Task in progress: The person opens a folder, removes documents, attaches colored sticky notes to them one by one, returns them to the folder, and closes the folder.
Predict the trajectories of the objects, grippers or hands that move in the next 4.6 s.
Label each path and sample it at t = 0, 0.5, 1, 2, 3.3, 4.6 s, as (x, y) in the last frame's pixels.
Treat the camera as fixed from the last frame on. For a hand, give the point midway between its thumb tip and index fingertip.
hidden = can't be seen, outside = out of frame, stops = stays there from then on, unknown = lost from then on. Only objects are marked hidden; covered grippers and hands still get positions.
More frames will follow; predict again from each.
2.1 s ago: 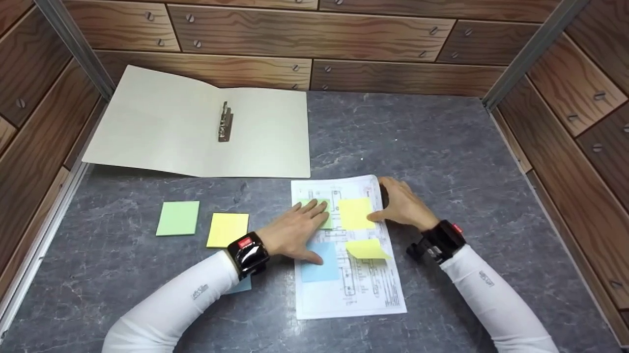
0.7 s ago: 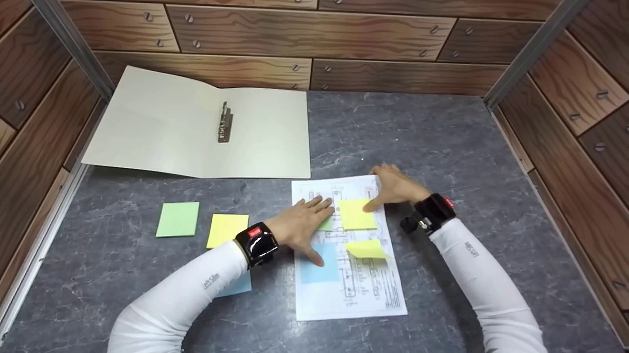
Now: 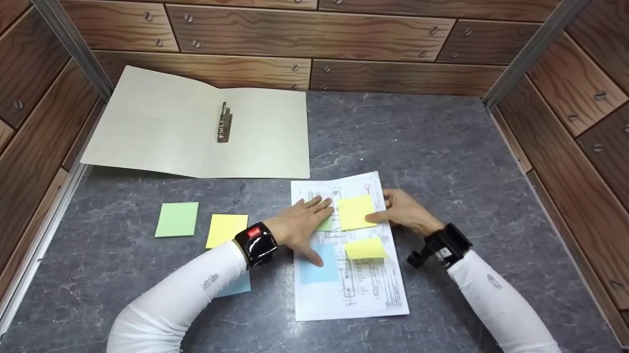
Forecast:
beige clip folder: (204, 128) (204, 128) (204, 128) (205, 128) (208, 121) (274, 165)
printed documents with sticky notes: (345, 245) (345, 244) (352, 236) (376, 219) (376, 214) (372, 198)
left hand: (339, 238) (338, 238) (327, 213) (155, 172) (157, 145) (224, 194)
right hand: (373, 213) (376, 225) (383, 218) (412, 205) (411, 202) (405, 182)

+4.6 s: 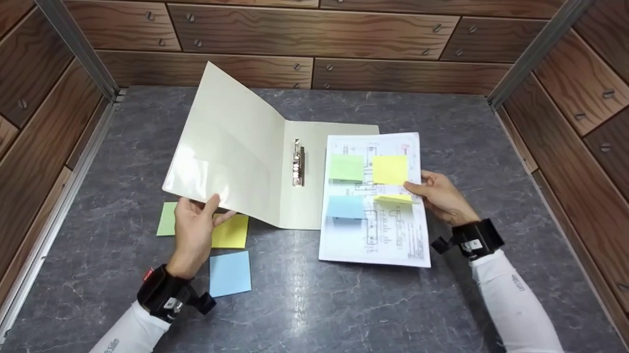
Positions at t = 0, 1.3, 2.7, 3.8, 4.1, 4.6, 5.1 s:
beige clip folder: (275, 165) (286, 184) stops
printed documents with sticky notes: (374, 198) (361, 191) (354, 193) stops
left hand: (225, 193) (232, 217) stops
right hand: (408, 182) (393, 177) (391, 177) (330, 179) (329, 188) (334, 192) (327, 182)

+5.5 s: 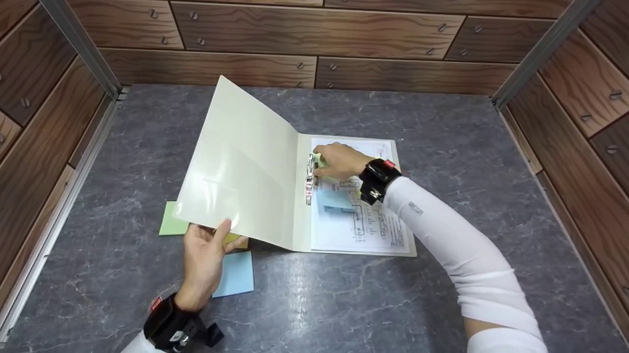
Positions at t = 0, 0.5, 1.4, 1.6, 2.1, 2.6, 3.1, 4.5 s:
right hand: (322, 168) (318, 167) (318, 163) (318, 166) (318, 178) (317, 190) (316, 200) (316, 209)

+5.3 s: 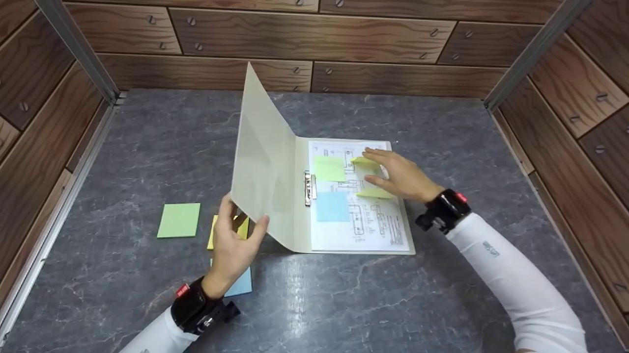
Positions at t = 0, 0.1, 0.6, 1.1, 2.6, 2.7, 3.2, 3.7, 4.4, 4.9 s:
beige clip folder: (300, 184) (303, 184) (316, 188) (319, 188) (340, 191) (340, 191) (337, 195) stops
left hand: (269, 206) (274, 204) (298, 198) (308, 169) (321, 200) (321, 200) (322, 204) (323, 208) stops
right hand: (371, 172) (378, 174) (384, 192) (383, 200) unknown

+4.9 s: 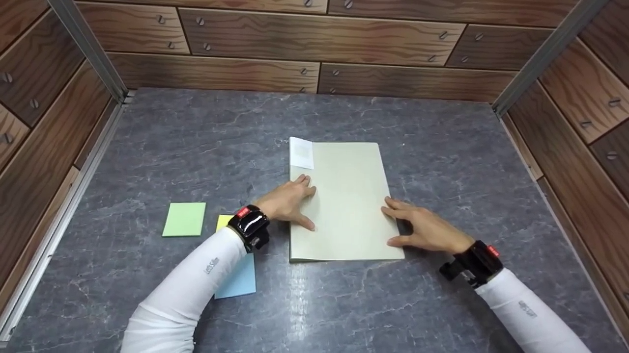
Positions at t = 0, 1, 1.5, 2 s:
beige clip folder: (344, 200) (342, 197) (337, 194) (326, 181)
left hand: (325, 212) (333, 240) (325, 244) (315, 231)
right hand: (391, 228) (395, 242) (388, 241) (377, 229)

